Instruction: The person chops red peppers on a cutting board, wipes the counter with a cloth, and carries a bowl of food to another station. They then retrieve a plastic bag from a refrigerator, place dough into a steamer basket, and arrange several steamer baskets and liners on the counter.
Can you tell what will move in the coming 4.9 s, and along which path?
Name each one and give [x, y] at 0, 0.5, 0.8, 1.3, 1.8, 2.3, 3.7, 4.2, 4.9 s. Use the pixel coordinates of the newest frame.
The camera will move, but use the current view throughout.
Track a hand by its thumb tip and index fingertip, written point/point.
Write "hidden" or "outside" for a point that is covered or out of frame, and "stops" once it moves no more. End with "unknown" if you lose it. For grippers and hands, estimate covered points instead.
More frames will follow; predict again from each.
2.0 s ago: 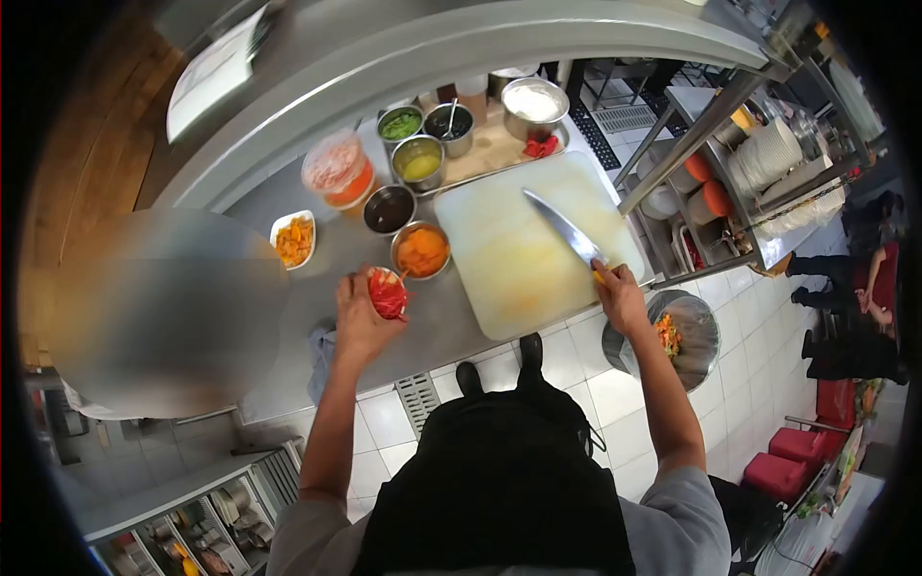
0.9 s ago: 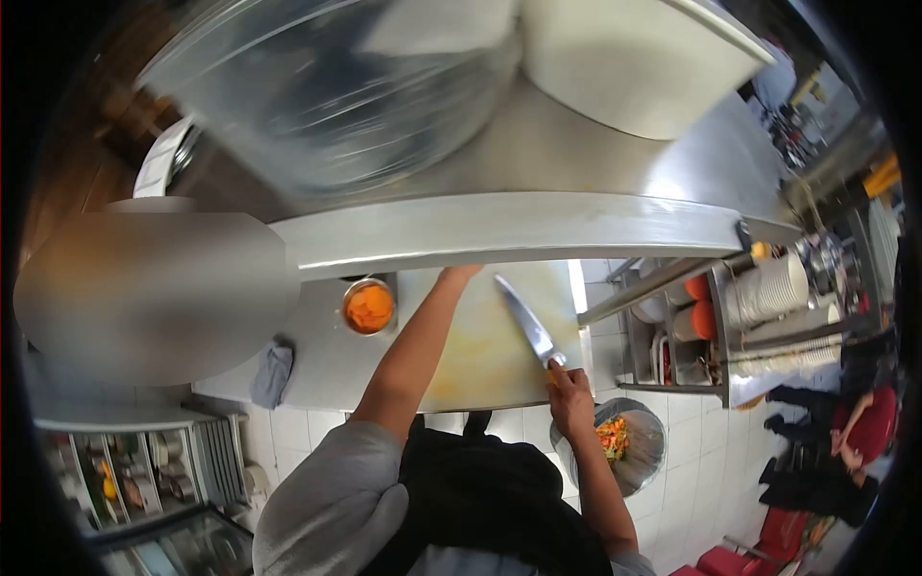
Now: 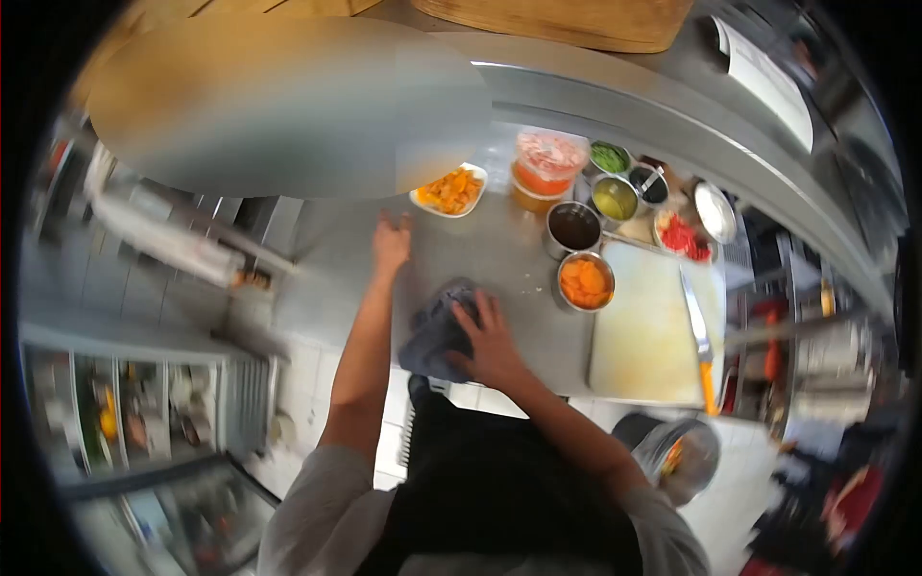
gray wiping cloth: [439, 331] [480, 256] [501, 385] [419, 240] [331, 275] [480, 276] [519, 326] hidden hidden
white square bowl of orange food: [449, 190] [450, 188] [415, 202] [301, 286] [271, 325] [348, 249] [424, 266] [579, 508] outside
left hand: [406, 214]/[392, 209] [424, 191]/[431, 196] [389, 202]/[399, 208] [278, 293]/[291, 296] [249, 341]/[263, 345] [320, 255]/[331, 256] [387, 249]/[400, 248] [578, 480]/[581, 479] outside
right hand: [460, 344]/[465, 308] [501, 258]/[510, 247] [523, 382]/[528, 376] [421, 251]/[423, 242] [330, 274]/[327, 256] [480, 291]/[490, 269] [510, 343]/[527, 324] [521, 570]/[528, 566] outside

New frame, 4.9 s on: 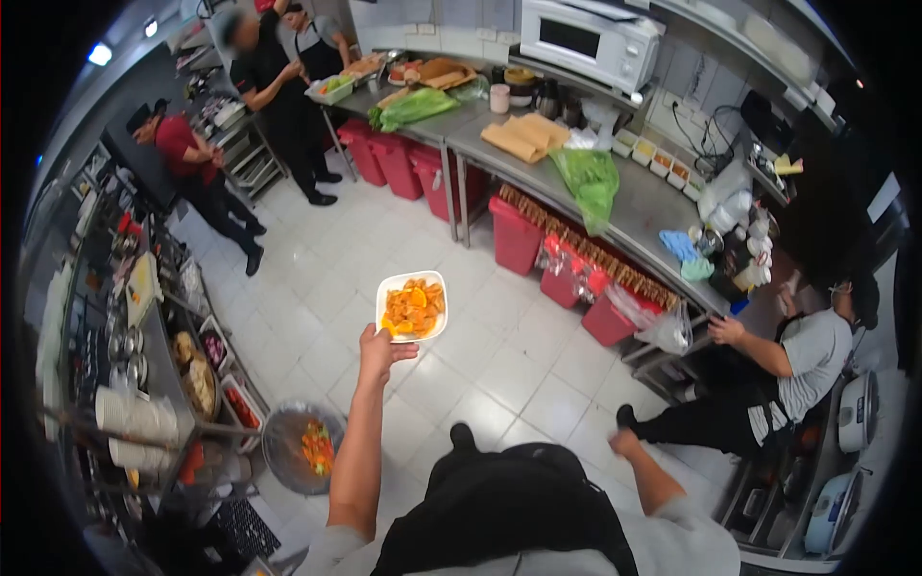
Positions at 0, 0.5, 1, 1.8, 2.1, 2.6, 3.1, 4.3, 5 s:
white square bowl of orange food: [412, 305] [453, 138] [451, 114] [460, 87] [467, 85] [476, 86] [476, 86] hidden hidden
left hand: [387, 330]/[392, 322] [441, 153]/[441, 155] [439, 129]/[439, 132] [461, 105]/[461, 106] [472, 102]/[469, 103] [467, 105]/[468, 108] [521, 235]/[532, 238] [587, 467]/[580, 460] outside
right hand: [606, 441]/[609, 442] [593, 397]/[595, 402] [476, 89]/[482, 95] [454, 66]/[456, 78] [456, 58]/[462, 64] [485, 113]/[485, 119] [507, 239]/[511, 247] outside outside

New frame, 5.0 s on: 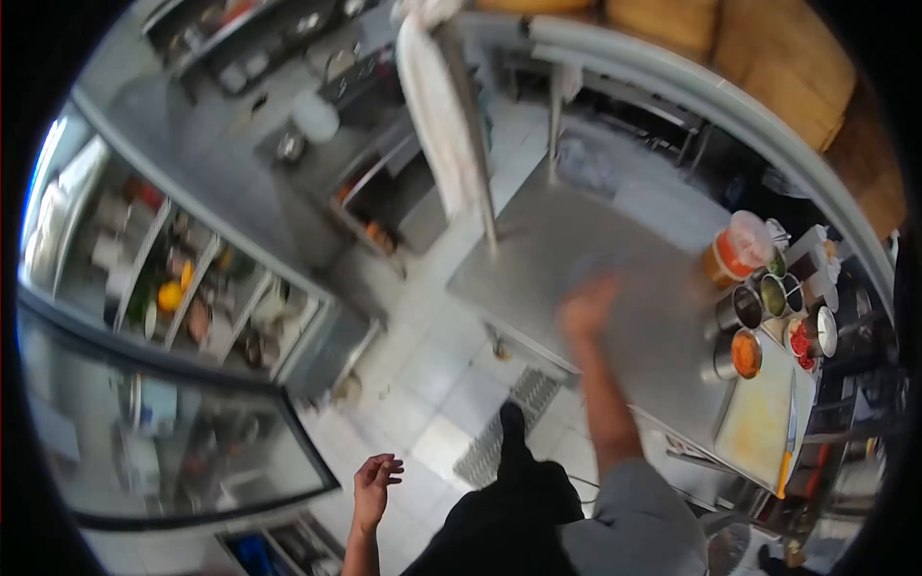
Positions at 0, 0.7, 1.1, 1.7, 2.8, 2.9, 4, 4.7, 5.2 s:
gray wiping cloth: [591, 281] [600, 274] [612, 310] [586, 308] hidden hidden hidden [576, 291] [576, 291]
clear plastic bag: hidden hidden hidden hidden hidden hidden hidden [132, 214] [278, 277]
white dough bun: hidden hidden hidden hidden hidden hidden hidden [135, 215] [295, 284]
white dough bun: hidden hidden hidden hidden hidden hidden hidden [134, 233] [288, 299]
right hand: [582, 286]/[601, 271] [579, 301]/[594, 270] [611, 328]/[634, 302] [651, 358]/[666, 351] [82, 228]/[77, 219] unknown

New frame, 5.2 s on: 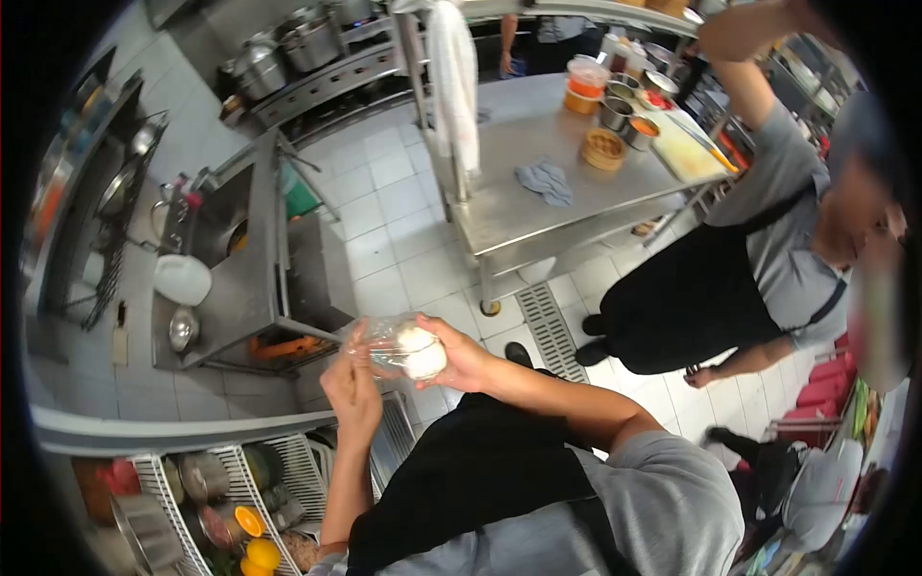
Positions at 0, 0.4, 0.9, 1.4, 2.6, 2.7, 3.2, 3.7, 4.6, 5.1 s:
bamboo steamer basket: [602, 148] [602, 148] [602, 148] [604, 144] [595, 156] [595, 156] [595, 156] [600, 150] [487, 103] [485, 100]
clear plastic bag: [398, 348] [531, 209] [608, 134] [619, 115] [649, 120] [637, 131] [623, 151] [644, 180] [680, 239] hidden
white dough bun: [415, 340] [556, 209] [589, 149] [611, 106] [615, 139] [615, 140] [613, 137] [613, 135] hidden hidden
white dough bun: [424, 361] [559, 224] [594, 162] [619, 117] [639, 98] [623, 110] [609, 129] [611, 124] hidden hidden
left hand: [357, 341]/[360, 319] [437, 238]/[418, 215] [581, 193]/[582, 191] [597, 146]/[592, 127] [608, 154]/[605, 140] [609, 155]/[605, 141] [605, 149]/[599, 140] [613, 158]/[594, 130] [509, 105]/[488, 83] [644, 161]/[658, 176]
right hand: [422, 311]/[391, 330] [575, 186]/[548, 203] [604, 118]/[606, 119] [620, 93]/[624, 100] [640, 107]/[628, 97] [625, 117]/[611, 106] [606, 134]/[600, 125] [623, 141]/[621, 129] [680, 214]/[681, 216] [658, 159]/[654, 154]

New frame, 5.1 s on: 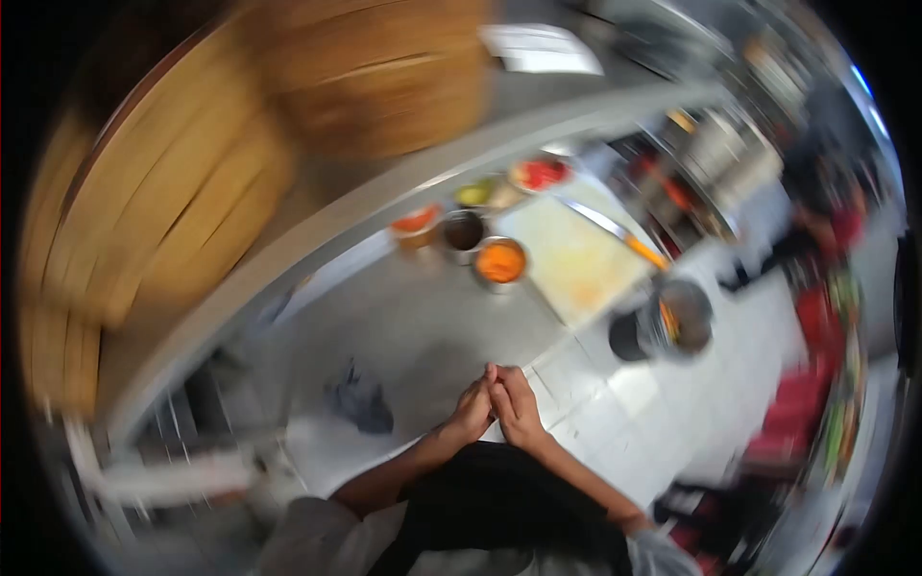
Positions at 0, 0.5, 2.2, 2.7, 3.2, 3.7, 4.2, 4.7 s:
gray wiping cloth: [359, 399] [359, 399] [304, 447] [320, 439] [294, 467] [315, 550] outside outside
clear plastic bag: hidden hidden hidden hidden [143, 378] [125, 303] hidden hidden
left hand: [482, 366]/[510, 373] [404, 479]/[408, 478] outside [233, 528]/[246, 540] [139, 376]/[142, 375] [118, 293]/[109, 294] [182, 404]/[180, 400] [359, 454]/[367, 443]
right hand: [490, 388]/[492, 367] [419, 439]/[405, 414] [322, 452]/[304, 441] [321, 445]/[311, 424] [281, 449]/[290, 438] [300, 556]/[308, 553] outside [326, 575]/outside

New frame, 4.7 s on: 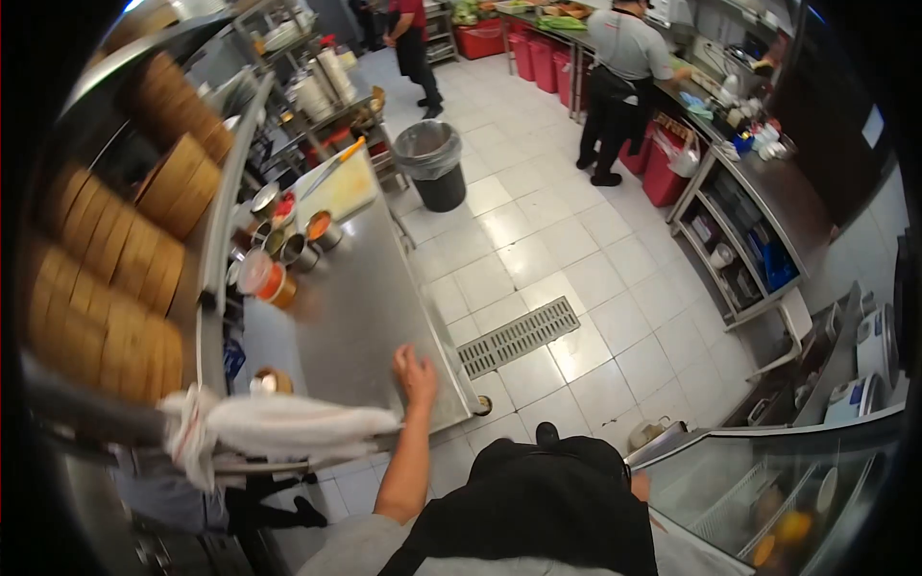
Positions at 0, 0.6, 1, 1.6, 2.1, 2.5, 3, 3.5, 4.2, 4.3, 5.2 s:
gray wiping cloth: [617, 364] [563, 270] [534, 225] [341, 178] stops
bamboo steamer basket: [173, 173] [173, 173] [173, 173] [171, 153] [187, 85] [334, 250] [379, 361] [355, 307] stops
bamboo steamer basket: [190, 204] [190, 204] [190, 204] [190, 204] [201, 134] [363, 245] [336, 322] [312, 273] stops
stack of bamboo steamer baskets: [122, 245] [122, 245] [122, 245] [122, 245] [122, 245] [122, 245] [122, 245] [122, 245] [176, 113] [232, 104] [314, 268]
bamboo steamer basket: hidden hidden [158, 290] [158, 290] [158, 290] [158, 290] [158, 290] [158, 290] [199, 144] [269, 123] [366, 291]
left hand: [427, 355]/[415, 343] [419, 309]/[402, 300] [406, 260]/[387, 252] [191, 166]/[151, 151] [230, 116]/[200, 95] [381, 251]/[366, 261] [409, 357]/[401, 363] [135, 194]/[82, 243] [189, 94]/[111, 146] [255, 84]/[170, 118] [297, 279]/[290, 291]
right hand: [628, 471]/[635, 472] [653, 437]/[658, 441] [525, 219]/[530, 221] [352, 197]/[341, 190] [306, 127]/[282, 124] [375, 233]/[314, 249] [363, 316]/[343, 313] [145, 163]/[112, 147] [211, 118]/[170, 99] [274, 103]/[224, 90] [344, 265]/[307, 241]

